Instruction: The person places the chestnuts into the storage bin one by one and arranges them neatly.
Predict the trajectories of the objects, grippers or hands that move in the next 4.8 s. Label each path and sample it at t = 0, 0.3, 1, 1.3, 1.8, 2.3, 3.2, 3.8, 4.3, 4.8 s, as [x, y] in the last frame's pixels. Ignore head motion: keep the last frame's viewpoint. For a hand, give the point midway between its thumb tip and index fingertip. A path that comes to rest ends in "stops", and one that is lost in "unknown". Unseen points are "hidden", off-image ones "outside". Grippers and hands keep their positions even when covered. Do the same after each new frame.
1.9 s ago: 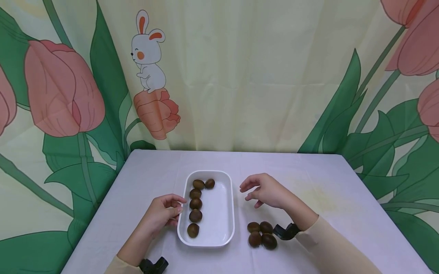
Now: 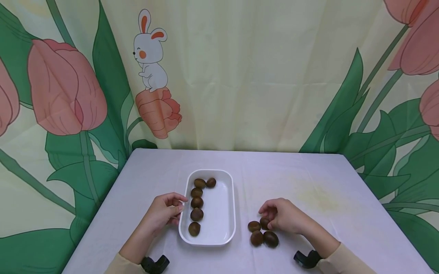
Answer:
brown chestnut: [265, 223] [266, 221] [265, 218] [263, 214] [257, 204] [246, 194] [221, 187] [211, 186] [209, 189] [209, 192]
right hand: [269, 224] [268, 222] [266, 220] [266, 216] [259, 206] [248, 195] [222, 188] [213, 188] [211, 190] [210, 193]

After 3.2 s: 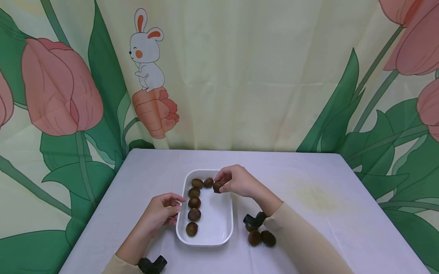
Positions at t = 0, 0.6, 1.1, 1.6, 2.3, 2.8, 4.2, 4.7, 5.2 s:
brown chestnut: [218, 186] [208, 186] [206, 189] [207, 192] stops
right hand: [219, 188] [210, 188] [208, 190] [208, 193] [210, 194] [210, 189] [231, 192] [248, 200] [254, 218]

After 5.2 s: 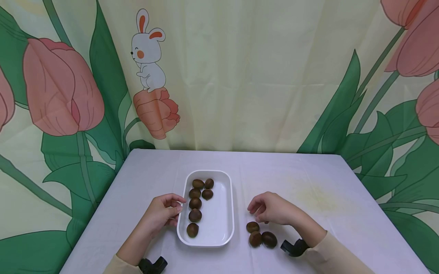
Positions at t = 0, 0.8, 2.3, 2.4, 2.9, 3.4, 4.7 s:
brown chestnut: [252, 227] [251, 227] [245, 205] [243, 204] [231, 199] [217, 198] [209, 202]
right hand: [256, 219] [254, 227] [248, 206] [246, 204] [233, 199] [219, 198] [210, 202]

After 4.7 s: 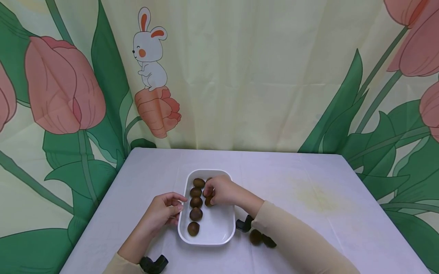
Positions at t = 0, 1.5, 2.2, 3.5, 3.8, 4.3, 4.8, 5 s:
reddish-brown chestnut: [256, 237] [256, 237] [256, 237] [256, 237] [256, 237] [256, 239] [255, 230] [255, 225]
right hand: [211, 201] [213, 198] [229, 198] [258, 220] [257, 229] [256, 238] [256, 232] [257, 227]

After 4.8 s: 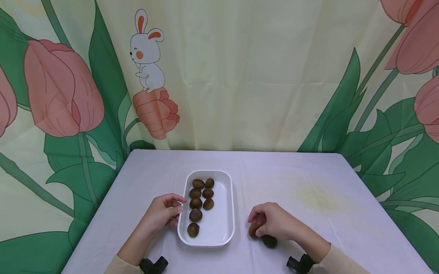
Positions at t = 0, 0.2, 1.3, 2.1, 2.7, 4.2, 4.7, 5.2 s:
reddish-brown chestnut: [254, 230] [254, 225] [233, 206] [211, 205] [210, 211] stops
right hand: [256, 231] [257, 227] [235, 208] [215, 207] [212, 211] [211, 212] [212, 207] [215, 203]

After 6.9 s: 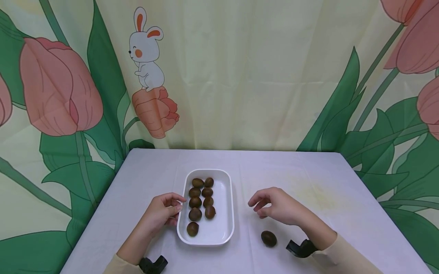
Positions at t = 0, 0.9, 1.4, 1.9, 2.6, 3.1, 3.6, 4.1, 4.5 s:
large dark chestnut: [269, 238] [269, 238] [269, 241] [268, 239] [259, 222] [245, 213] [227, 212] [215, 217] [210, 222]
right hand: [256, 212] [268, 233] [267, 237] [268, 239] [260, 221] [248, 214] [229, 212] [216, 218] [211, 222]

